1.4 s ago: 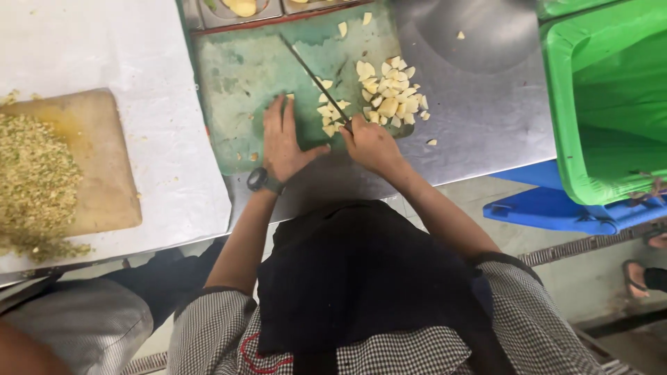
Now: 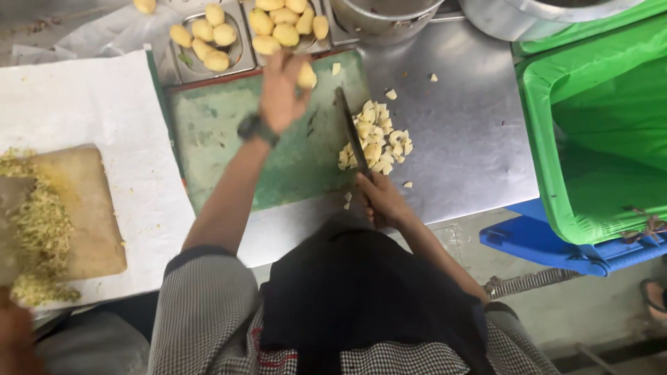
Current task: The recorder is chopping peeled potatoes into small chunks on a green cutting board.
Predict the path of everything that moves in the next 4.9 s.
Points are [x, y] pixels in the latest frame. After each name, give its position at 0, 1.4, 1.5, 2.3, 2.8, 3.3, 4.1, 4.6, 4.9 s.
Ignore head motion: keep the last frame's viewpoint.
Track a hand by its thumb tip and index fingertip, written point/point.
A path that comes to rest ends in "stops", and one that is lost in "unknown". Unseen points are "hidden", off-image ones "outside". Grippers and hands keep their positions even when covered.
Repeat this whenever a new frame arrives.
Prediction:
dark-bladed kitchen knife: [354, 141] [333, 158] [330, 163] [329, 167] [347, 154] [333, 165] [322, 159] stops
peeled potato: [305, 76] [319, 166] [321, 167] [319, 164] [316, 166] stops
left hand: [306, 87]/[307, 57] [318, 176]/[320, 169] [320, 173]/[320, 170] [305, 169]/[304, 162] [314, 174]/[322, 163] [319, 178]/[316, 162] [312, 177]/[315, 176] stops
right hand: [359, 175]/[362, 188] [350, 197]/[366, 199] [350, 201]/[366, 204] [350, 203]/[366, 204] [358, 197]/[374, 201] [352, 203]/[366, 202] [342, 197]/[356, 198] stops

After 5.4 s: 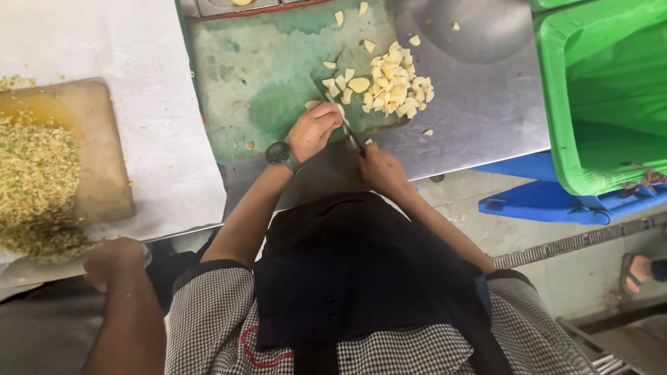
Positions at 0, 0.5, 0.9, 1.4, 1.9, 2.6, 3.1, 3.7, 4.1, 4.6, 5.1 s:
dark-bladed kitchen knife: [340, 118] [334, 114] [335, 114] [338, 108] [360, 122] [344, 108] [340, 110] [336, 114] [336, 113] [338, 103] [369, 98]
peeled potato: [338, 111] [335, 119] [335, 115] [335, 119] [369, 73] [332, 114] [337, 113] [335, 116] [334, 116] [335, 117] hidden
left hand: [336, 124]/[339, 122] [333, 126]/[337, 122] [332, 127]/[336, 123] [332, 118]/[335, 115] [362, 79]/[378, 68] [327, 121]/[327, 114] [331, 120]/[333, 118] [333, 123]/[334, 121] [331, 123]/[333, 120] [327, 120]/[329, 115] [254, 3]/outside
right hand: [359, 158]/[370, 155] [349, 155]/[367, 150] [351, 154]/[367, 153] [354, 150]/[368, 153] [366, 149]/[379, 150] [360, 149]/[373, 150] [359, 151]/[373, 151] [350, 157]/[369, 151] [353, 153]/[367, 153] [354, 147]/[365, 147] [380, 140]/[393, 143]

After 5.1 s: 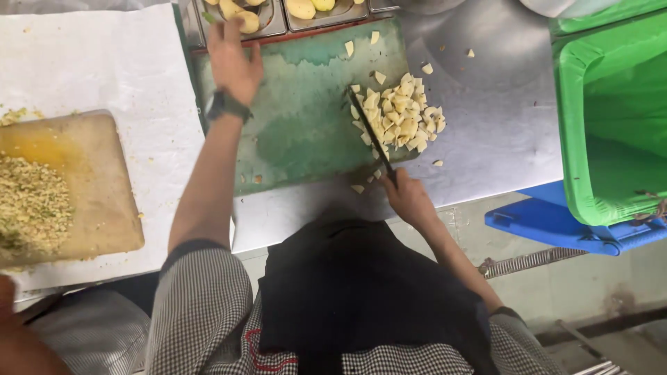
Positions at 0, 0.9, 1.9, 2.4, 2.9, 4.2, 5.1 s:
dark-bladed kitchen knife: [372, 135] [351, 128] [346, 152] [344, 155] [340, 146] [333, 146] [347, 148]
peeled potato: [244, 21] [333, 147] [327, 154] [332, 157] [334, 154] [333, 152] [342, 117]
left hand: [254, 44]/[241, 21] [340, 162]/[333, 145] [331, 163]/[333, 146] [330, 161]/[331, 158] [332, 164]/[332, 162] [330, 166]/[333, 163] [345, 122]/[342, 110]
right hand: [383, 179]/[396, 181] [364, 175]/[375, 175] [360, 188]/[374, 190] [364, 191]/[374, 188] [355, 187]/[373, 186] [352, 187]/[367, 187] [356, 178]/[371, 177]

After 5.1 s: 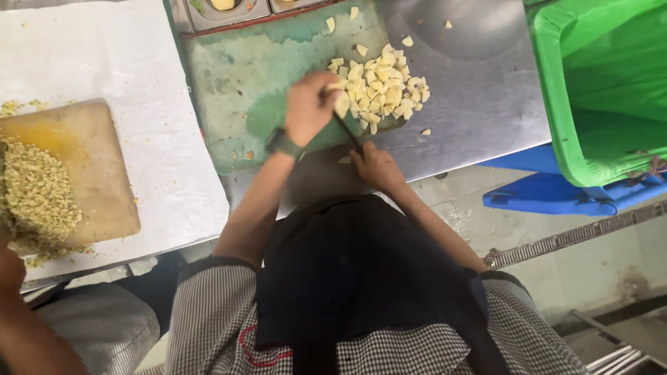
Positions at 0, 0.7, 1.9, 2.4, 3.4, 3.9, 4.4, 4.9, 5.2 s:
dark-bladed kitchen knife: [343, 125] [336, 130] [326, 120] [327, 121] [347, 110] [334, 101] [339, 127] [340, 122] [331, 126]
peeled potato: [336, 86] [325, 129] [326, 124] [328, 122] hidden hidden hidden hidden hidden
peeled potato: hidden hidden hidden hidden outside outside [314, 117] [319, 124] [313, 122]
left hand: [339, 93]/[336, 80] [322, 131]/[323, 127] [325, 134]/[328, 131] [322, 134]/[325, 130] [241, 8]/outside outside [314, 118]/[308, 111] [322, 133]/[324, 113] [319, 133]/[313, 117]
right hand: [352, 155]/[367, 154] [356, 169]/[371, 166] [346, 158]/[360, 159] [345, 159]/[360, 158] [364, 151]/[378, 150] [352, 142]/[364, 141] [356, 164]/[369, 164] [360, 161]/[372, 161] [355, 164]/[367, 157]

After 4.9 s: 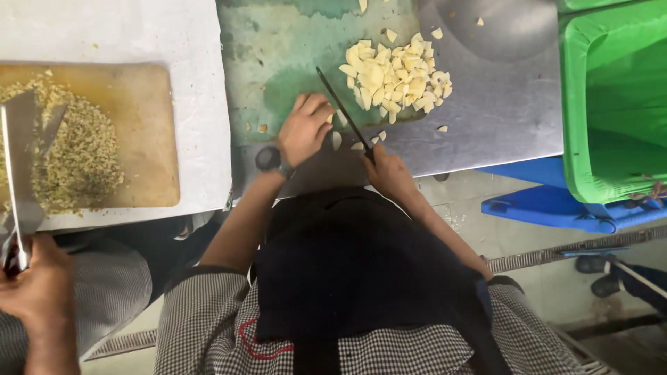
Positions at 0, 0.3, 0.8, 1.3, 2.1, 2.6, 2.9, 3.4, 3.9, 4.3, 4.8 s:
dark-bladed kitchen knife: [347, 117] [337, 120] [338, 126] [357, 106] [343, 111] [342, 110] [344, 108] [341, 111] [335, 114] [336, 109] [341, 99]
peeled potato: [327, 117] [321, 114] [323, 112] [335, 110] [335, 115] [335, 113] [338, 107] [338, 110] [334, 110] [333, 113] [338, 108]
left hand: [329, 126]/[334, 106] [325, 126]/[322, 109] [327, 125]/[322, 112] [339, 120]/[337, 109] [336, 124]/[337, 114] [335, 125]/[337, 117] [334, 123]/[335, 117] [333, 122]/[335, 117] [332, 118]/[332, 116] [330, 119]/[331, 116] [305, 101]/[302, 98]
right hand: [363, 158]/[375, 159] [358, 161]/[370, 155] [361, 165]/[373, 163] [367, 147]/[382, 150] [360, 150]/[374, 151] [359, 151]/[372, 150] [360, 149]/[373, 150] [356, 152]/[371, 151] [352, 154]/[366, 154] [351, 150]/[367, 151] [344, 128]/[349, 146]

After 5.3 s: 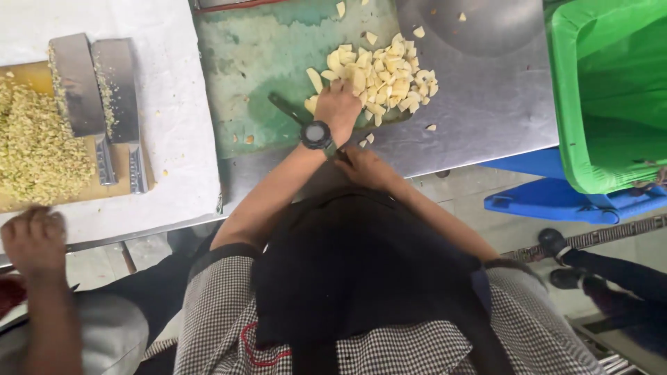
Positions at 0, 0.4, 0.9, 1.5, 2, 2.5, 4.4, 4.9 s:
dark-bladed kitchen knife: [298, 118] [346, 130] [333, 121] [324, 113] [324, 112] [323, 112] [337, 129] [339, 135]
peeled potato: [314, 105] [341, 99] [312, 117] [315, 119] [310, 117] [311, 115] hidden hidden
left hand: [350, 105]/[355, 100] [347, 112]/[345, 95] [308, 118]/[314, 112] [317, 120]/[316, 116] [317, 120]/[315, 118] [313, 123]/[316, 120] unknown
right hand: [336, 163]/[344, 153] [353, 154]/[368, 155] [358, 160]/[372, 156] [343, 148]/[359, 146] [342, 152]/[358, 151] [341, 152]/[353, 146] [361, 157]/[371, 154] [362, 158]/[370, 155]

